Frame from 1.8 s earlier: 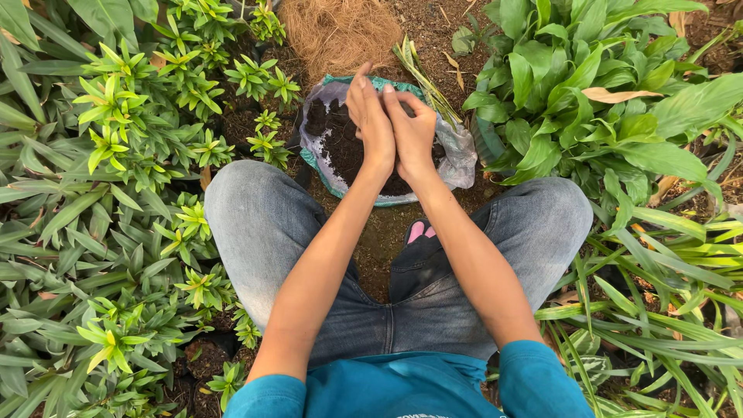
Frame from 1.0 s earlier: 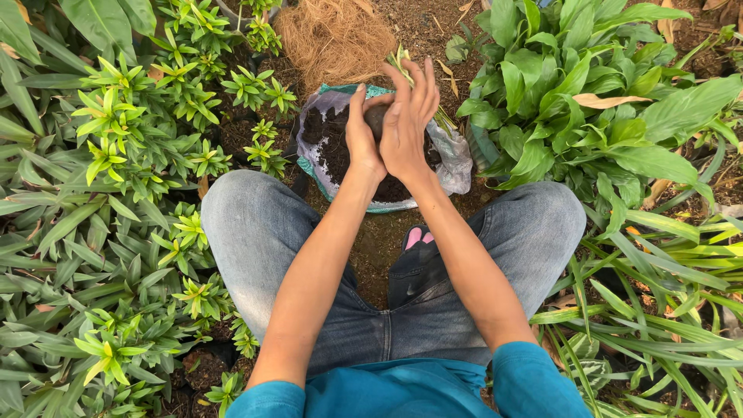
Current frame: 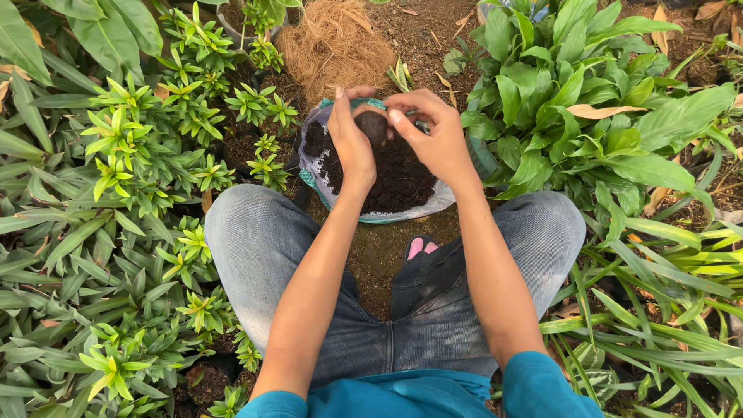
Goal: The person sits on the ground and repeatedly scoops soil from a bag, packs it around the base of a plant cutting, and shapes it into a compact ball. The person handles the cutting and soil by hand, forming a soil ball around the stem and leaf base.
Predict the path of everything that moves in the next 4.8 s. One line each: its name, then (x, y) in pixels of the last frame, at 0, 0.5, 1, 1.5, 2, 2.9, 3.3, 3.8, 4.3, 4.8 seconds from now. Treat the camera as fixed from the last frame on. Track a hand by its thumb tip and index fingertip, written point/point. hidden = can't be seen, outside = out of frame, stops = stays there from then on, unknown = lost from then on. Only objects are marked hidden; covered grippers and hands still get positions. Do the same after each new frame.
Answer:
dark soil ball: (371, 128) (376, 147) (378, 130) (378, 131) (321, 155) (316, 208) (335, 209) (331, 218) (356, 209) (386, 198)
left hand: (337, 94)/(370, 96) (349, 105)/(382, 115) (353, 86)/(385, 96) (361, 87)/(390, 103) (302, 129)/(322, 122) (288, 161)/(319, 157) (304, 167)/(340, 139) (298, 197)/(291, 171) (355, 192)/(390, 200) (357, 171)/(366, 150)
right hand: (391, 117)/(387, 103) (393, 137)/(395, 135) (394, 120)/(400, 116) (434, 76)/(430, 81) (336, 184)/(336, 154) (430, 165)/(435, 165) (389, 165)/(413, 98) (347, 191)/(332, 219) (369, 190)/(354, 212) (386, 188)/(386, 167)

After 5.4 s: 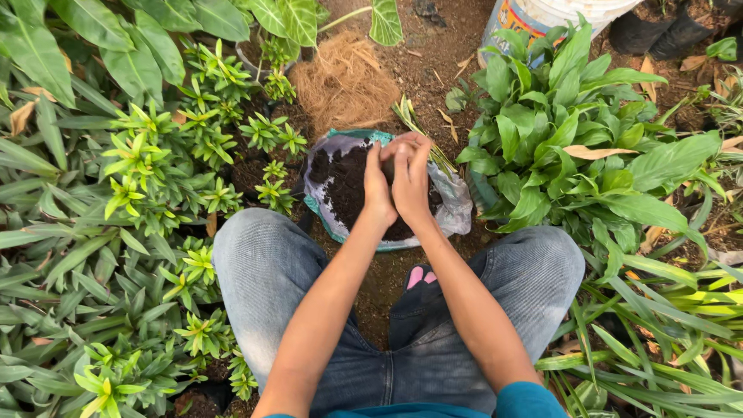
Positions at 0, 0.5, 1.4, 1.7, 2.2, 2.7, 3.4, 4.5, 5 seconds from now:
dark soil ball: (389, 168) hidden hidden (349, 187) (332, 168) (344, 160) (367, 179) (370, 164) (357, 147)
yellow-edged snake plant cutting: (425, 137) (425, 137) (425, 137) (425, 137) (425, 137) (425, 137) (394, 66) (395, 94) (346, 93)
left hand: (377, 146)/(396, 150) (379, 164)/(380, 149) (369, 171)/(382, 176) (339, 157)/(352, 170) (320, 145)/(335, 152) (342, 143)/(347, 145) (368, 163)/(367, 167) (366, 148)/(371, 154) (354, 135)/(359, 137)
right hand: (400, 148)/(403, 142) (386, 150)/(362, 157) (378, 175)/(370, 190) (403, 173)/(383, 149) (337, 171)/(336, 174) (386, 116)/(387, 114) (408, 125)/(419, 115) (402, 145)/(404, 140) (361, 148)/(360, 145)

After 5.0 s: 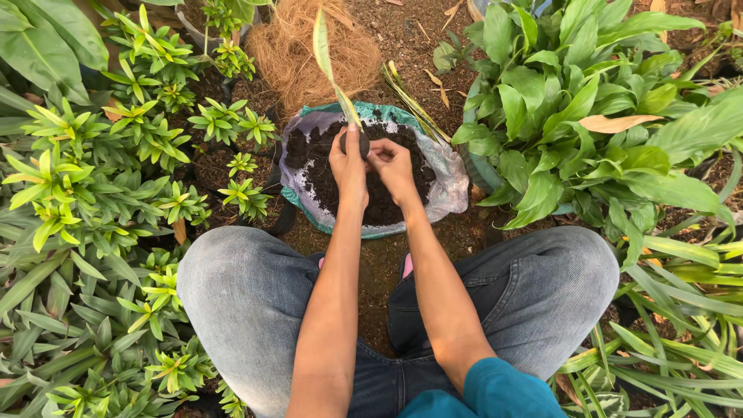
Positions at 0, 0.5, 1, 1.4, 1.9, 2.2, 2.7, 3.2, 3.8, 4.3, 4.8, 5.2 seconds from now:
dark soil ball: (355, 144) (345, 139) (354, 138) (353, 147) (341, 153) (341, 161) (362, 153) (366, 168) (352, 163) (348, 164) (356, 157) (353, 157)
yellow-edged snake plant cutting: (333, 79) (291, 68) (316, 64) (262, 93) (295, 53) (286, 59) (326, 100) (403, 137) (349, 114) stops
left hand: (350, 129)/(357, 128) (348, 125)/(347, 124) (355, 125)/(332, 104) (333, 111)/(348, 115) (341, 114)/(346, 112) (347, 123)/(349, 127) (375, 136)/(374, 133) (371, 152)/(377, 143) (336, 138)/(348, 112) (333, 127)/(368, 111) (346, 127)/(366, 123) (346, 128)/(365, 140)
right hand: (362, 146)/(359, 141) (371, 142)/(359, 140) (368, 141)/(359, 135) (340, 163)/(350, 128) (339, 170)/(344, 132) (344, 178)/(343, 142) (392, 132)/(382, 126) (440, 155)/(434, 149) (341, 153)/(346, 135) (339, 170)/(352, 135) (360, 145)/(360, 134) (358, 146)/(359, 141)

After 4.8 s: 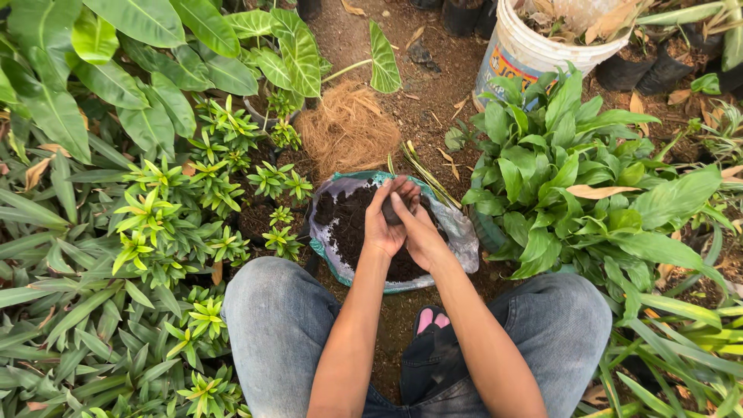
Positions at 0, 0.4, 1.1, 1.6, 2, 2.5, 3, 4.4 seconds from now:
dark soil ball: (394, 209) (389, 210) (386, 205) (387, 198) stops
left hand: (386, 181)/(404, 179) (386, 183)/(402, 194) (386, 183)/(391, 196) (383, 177)/(398, 183) (379, 175)/(396, 184) (380, 172)/(396, 184) (382, 175)/(389, 189) (384, 174)/(395, 181)
right hand: (399, 197)/(397, 189) (394, 201)/(393, 198) (386, 195)/(384, 189) (394, 189)/(390, 187) (386, 190)/(384, 187) (386, 193)/(387, 188) (379, 194)/(384, 188) (393, 184)/(389, 177)

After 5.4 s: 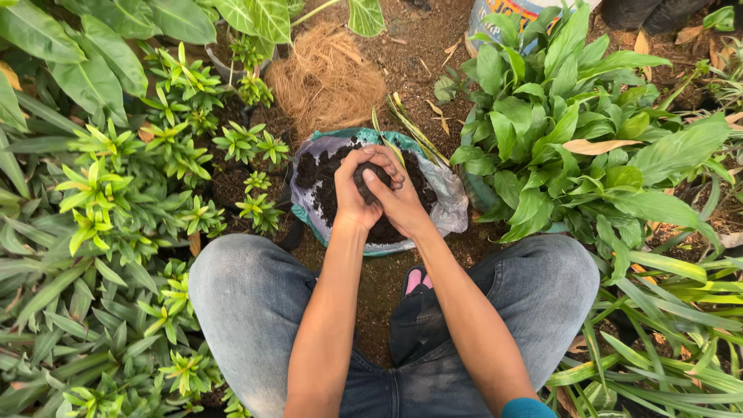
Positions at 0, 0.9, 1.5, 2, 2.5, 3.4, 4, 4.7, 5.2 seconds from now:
dark soil ball: (370, 181) (367, 174) (366, 178) (364, 176) (370, 176) (368, 167) (364, 167) (370, 165) (372, 168)
left hand: (364, 150)/(379, 164) (351, 137)/(379, 155) (357, 140)/(377, 164) (354, 140)/(378, 160) (361, 144)/(377, 160) (363, 139)/(369, 150) (360, 140)/(366, 150) (361, 141)/(371, 151) (357, 144)/(377, 156)
right hand: (370, 178)/(369, 155) (379, 166)/(373, 155) (366, 170)/(363, 155) (367, 167)/(364, 160) (362, 168)/(365, 155) (358, 183)/(367, 137) (375, 171)/(371, 145) (358, 172)/(366, 144) (355, 165)/(363, 143)

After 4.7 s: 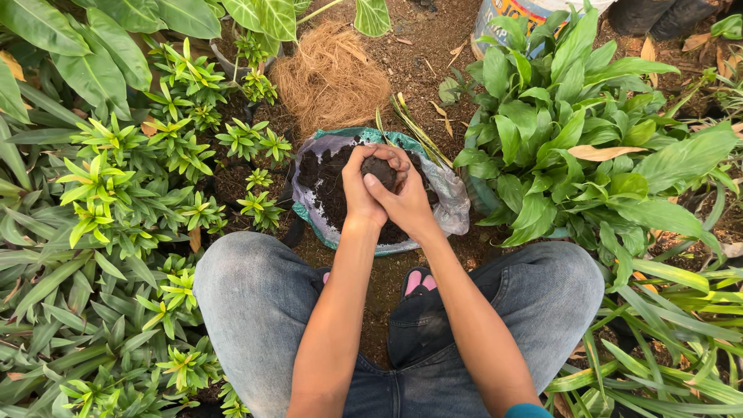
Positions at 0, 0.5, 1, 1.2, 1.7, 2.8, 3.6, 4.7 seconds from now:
left hand: (370, 147)/(381, 158) (366, 150)/(387, 163) (377, 149)/(405, 163) (365, 147)/(396, 143) (373, 153)/(395, 148) (365, 149)/(374, 156) (367, 147)/(381, 157) (364, 151)/(381, 157)
right hand: (367, 180)/(375, 150) (364, 173)/(372, 150) (381, 164)/(381, 154) (390, 158)/(377, 150) (393, 153)/(377, 147) (368, 189)/(375, 142) (384, 167)/(375, 145) (387, 163)/(375, 146)

